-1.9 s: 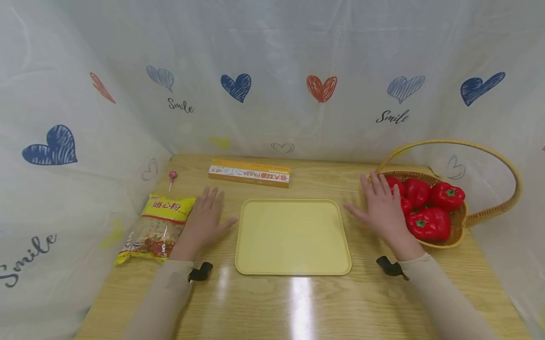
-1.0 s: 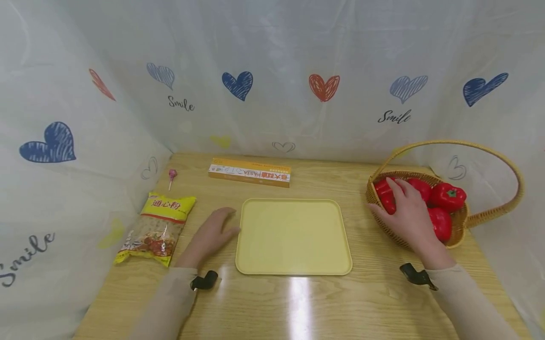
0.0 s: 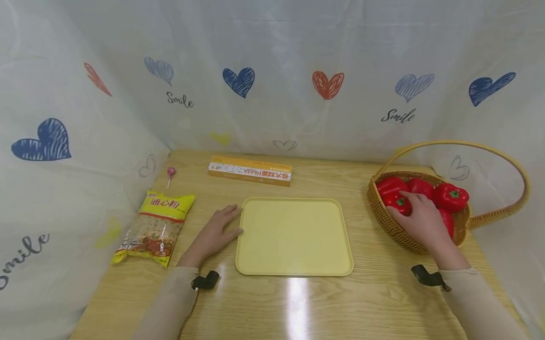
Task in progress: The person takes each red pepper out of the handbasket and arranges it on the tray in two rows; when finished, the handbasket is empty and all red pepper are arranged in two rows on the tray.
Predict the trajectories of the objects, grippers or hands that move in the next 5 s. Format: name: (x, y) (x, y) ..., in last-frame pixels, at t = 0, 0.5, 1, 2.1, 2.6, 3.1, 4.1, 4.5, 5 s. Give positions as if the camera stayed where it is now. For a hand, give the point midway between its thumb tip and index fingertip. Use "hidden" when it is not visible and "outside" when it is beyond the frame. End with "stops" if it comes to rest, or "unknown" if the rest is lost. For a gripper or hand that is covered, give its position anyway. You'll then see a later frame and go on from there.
red bell pepper: (398, 203) (397, 203) (397, 202) (401, 199) (401, 196) (391, 195) (357, 200) (346, 203) (334, 204)
right hand: (394, 202) (395, 202) (397, 202) (399, 196) (400, 192) (389, 193) (356, 200) (344, 201) (331, 204)

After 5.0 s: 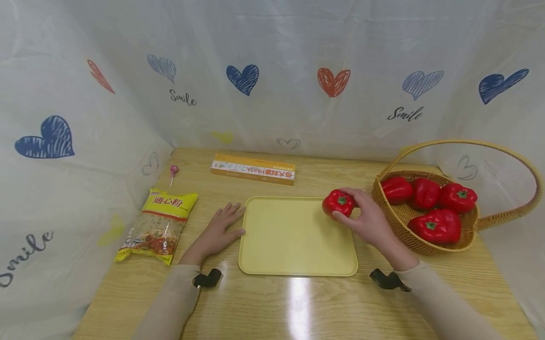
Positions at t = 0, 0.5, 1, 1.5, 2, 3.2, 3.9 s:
red bell pepper: (339, 204) (326, 206) (311, 207) (297, 206) (287, 205) (263, 201) (261, 201)
right hand: (335, 203) (321, 205) (306, 206) (292, 206) (281, 205) (257, 200) (256, 200)

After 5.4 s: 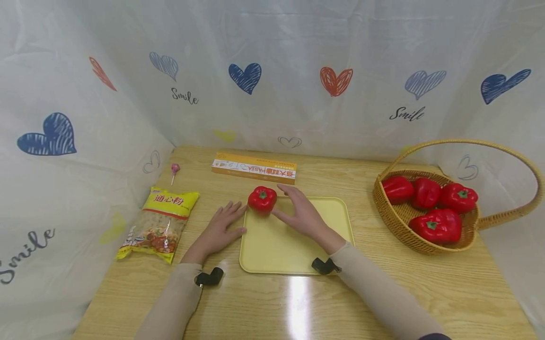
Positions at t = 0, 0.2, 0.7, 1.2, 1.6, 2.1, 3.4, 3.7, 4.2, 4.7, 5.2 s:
red bell pepper: (429, 228) (429, 228) (429, 228) (429, 228) (429, 228) (429, 228) (429, 228) (430, 226) (431, 228) (424, 223) (417, 214)
right hand: (272, 199) (278, 200) (295, 204) (314, 204) (329, 206) (351, 206) (420, 215) (427, 219) (427, 222) (420, 218) (415, 209)

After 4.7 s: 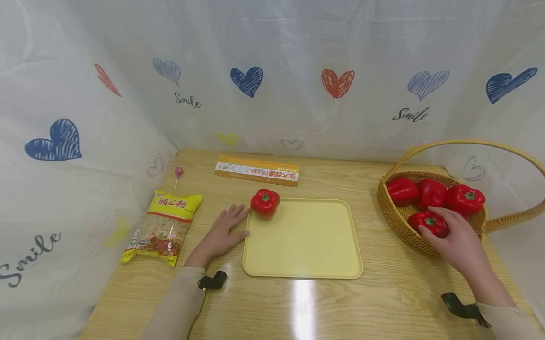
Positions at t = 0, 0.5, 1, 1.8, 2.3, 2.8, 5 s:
red bell pepper: (429, 225) (422, 216) (421, 215) (422, 215) (422, 213) (422, 210) (369, 213)
right hand: (425, 221) (420, 211) (418, 210) (419, 210) (420, 207) (420, 203) (363, 210)

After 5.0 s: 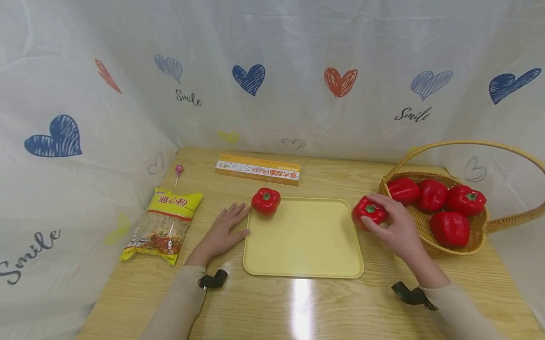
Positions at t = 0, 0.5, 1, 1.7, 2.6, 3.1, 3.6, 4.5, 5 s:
red bell pepper: (370, 212) (358, 212) (345, 209) (325, 206) (305, 202) stops
right hand: (365, 210) (353, 208) (339, 206) (318, 203) (297, 200) (294, 200) (296, 198) (304, 200) (312, 201)

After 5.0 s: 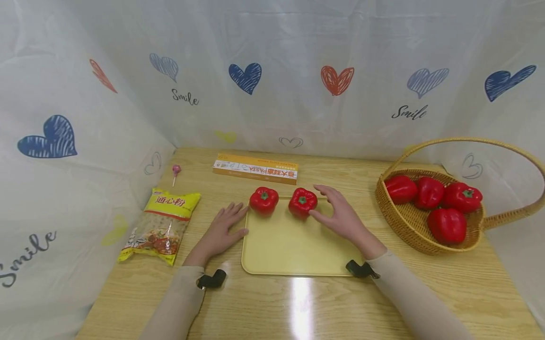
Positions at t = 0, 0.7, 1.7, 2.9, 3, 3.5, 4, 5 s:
right hand: (310, 200) (329, 201) (380, 198) (443, 184) (448, 184) (456, 185) (454, 190) (454, 195)

